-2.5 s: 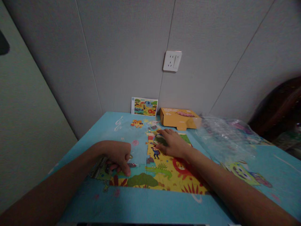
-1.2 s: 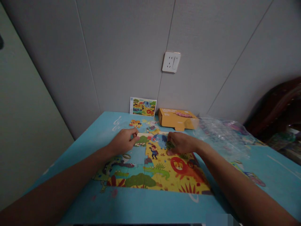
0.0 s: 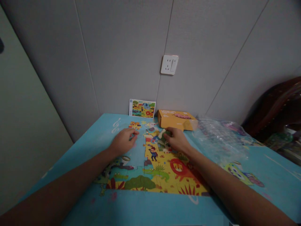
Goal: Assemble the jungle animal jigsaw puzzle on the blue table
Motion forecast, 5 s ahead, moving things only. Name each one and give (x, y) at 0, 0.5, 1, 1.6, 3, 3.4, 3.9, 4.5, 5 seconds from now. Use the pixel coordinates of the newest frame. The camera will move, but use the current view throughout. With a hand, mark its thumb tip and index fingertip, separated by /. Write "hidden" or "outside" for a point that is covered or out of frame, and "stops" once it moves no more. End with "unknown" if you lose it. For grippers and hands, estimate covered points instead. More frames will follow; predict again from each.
hippo head puzzle piece: (151, 130) (151, 130) (146, 140) (145, 147) (136, 161) (136, 161) (136, 160) (137, 164) (137, 164)
left hand: (137, 137)/(138, 135) (139, 143)/(140, 134) (144, 148)/(147, 134) (145, 153)/(148, 139) (140, 160)/(143, 153) (139, 158)/(142, 150) (140, 159)/(143, 152) (140, 147)/(143, 136) (144, 149)/(141, 149)
right hand: (165, 135)/(163, 134) (154, 138)/(154, 135) (155, 140)/(149, 141) (151, 147)/(147, 138) (153, 147)/(147, 142) (153, 147)/(147, 142) (151, 148)/(147, 147) (149, 158)/(153, 162) (163, 147)/(166, 139)

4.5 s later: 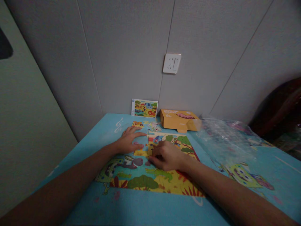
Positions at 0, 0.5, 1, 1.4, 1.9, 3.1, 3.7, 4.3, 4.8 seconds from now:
green tree corner puzzle piece: hidden (163, 139) (158, 143) (154, 140) stops
tiger head puzzle piece: (138, 124) (138, 124) (138, 124) (138, 124) (138, 124) (138, 124) (138, 124) (138, 124) (124, 124)
orange animal body puzzle piece: hidden hidden hidden hidden hidden (139, 137) (165, 136) (165, 135) (169, 133)
left hand: (143, 147)/(146, 136) (147, 148)/(144, 149) (149, 160)/(146, 159) (149, 152)/(146, 156) (142, 143)/(139, 146) (138, 130)/(138, 133) (133, 131)/(134, 122) (142, 127)/(141, 123) (128, 119)/(127, 116)
right hand: (152, 158)/(156, 162) (166, 147)/(169, 139) (162, 153)/(164, 141) (168, 157)/(168, 143) (168, 151)/(171, 139) (156, 152)/(157, 145) (167, 134)/(167, 139) (171, 130)/(169, 137) (174, 129)/(172, 135)

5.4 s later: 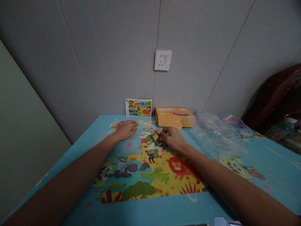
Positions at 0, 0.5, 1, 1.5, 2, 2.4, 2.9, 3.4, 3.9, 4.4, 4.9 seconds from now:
hippo body puzzle piece: (134, 126) (131, 128) (120, 140) (119, 161) (118, 166) (117, 168) (116, 168) stops
left hand: (137, 128)/(139, 126) (137, 131)/(135, 125) (128, 129)/(124, 131) (123, 154)/(122, 153) (126, 159)/(122, 158) (124, 161)/(120, 158) (123, 160)/(120, 158) (122, 161)/(125, 154) (128, 165)/(126, 158) (122, 177)/(127, 162) (125, 170)/(122, 165)
right hand: (162, 132)/(162, 138) (158, 137)/(159, 133) (156, 137)/(156, 135) (157, 139)/(154, 138) (156, 140)/(154, 139) (156, 140)/(154, 139) (158, 138)/(155, 138) (164, 132)/(160, 133) (162, 133)/(158, 135) stops

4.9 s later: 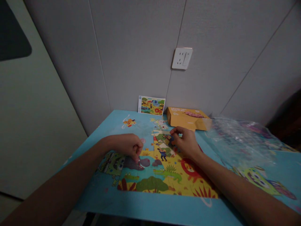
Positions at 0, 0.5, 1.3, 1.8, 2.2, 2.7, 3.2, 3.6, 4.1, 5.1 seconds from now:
tiger head puzzle piece: (129, 123) (129, 123) (129, 123) (129, 123) (129, 123) (130, 123) (136, 132) (147, 130) (160, 139) (148, 143)
orange animal body puzzle piece: (172, 140) (170, 137) (158, 138) (152, 136) (159, 138) (170, 135) (169, 136) hidden hidden hidden
left hand: (138, 163)/(135, 158) (144, 156)/(140, 151) (155, 143)/(150, 144) (149, 131)/(147, 133) (155, 138)/(151, 137) (131, 124)/(131, 120) (136, 134)/(136, 123) (147, 127)/(142, 126) (156, 145)/(158, 132) (148, 138)/(146, 139)
right hand: (174, 134)/(170, 134) (165, 140)/(166, 134) (163, 138)/(162, 138) (160, 148)/(158, 138) (161, 148)/(158, 127) (172, 132)/(170, 128) (170, 136)/(168, 131) (160, 143)/(160, 139) (168, 140)/(164, 133) (158, 150)/(155, 139)

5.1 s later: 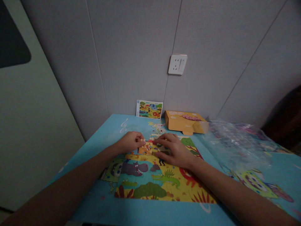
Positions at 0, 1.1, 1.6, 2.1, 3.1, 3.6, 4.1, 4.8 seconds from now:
orange animal body puzzle piece: hidden hidden (163, 140) (155, 142) (135, 150) stops
left hand: (146, 143)/(144, 144) (147, 151)/(150, 147) (148, 153)/(151, 150) (155, 147)/(157, 131) (135, 146)/(135, 142) (135, 146)/(137, 144) (137, 150)/(133, 148) (137, 157)/(133, 150)
right hand: (156, 155)/(153, 143) (158, 155)/(152, 146) (162, 145)/(164, 132) (158, 151)/(158, 132) (160, 146)/(158, 143) (160, 145)/(158, 143) (163, 142)/(160, 141) (159, 147)/(160, 141)

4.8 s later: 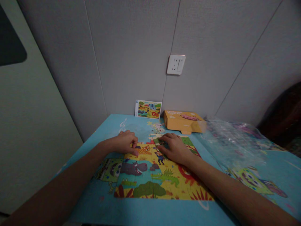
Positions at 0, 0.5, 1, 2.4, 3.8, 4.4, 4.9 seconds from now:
green tree corner puzzle piece: hidden (157, 142) (148, 137) (135, 136) hidden hidden hidden
pink and green puzzle piece: hidden hidden hidden (158, 143) (156, 146) (155, 145) (164, 148)
left hand: (137, 157)/(133, 150) (144, 151)/(141, 144) (143, 133)/(149, 131) (134, 133)/(136, 131) (148, 144)/(150, 136) (149, 145)/(150, 142) (161, 142)/(158, 146)
right hand: (158, 146)/(159, 140) (159, 145)/(160, 139) (159, 146)/(155, 140) (161, 144)/(159, 142) (159, 152)/(154, 140) (158, 149)/(154, 142) (168, 146)/(169, 151)

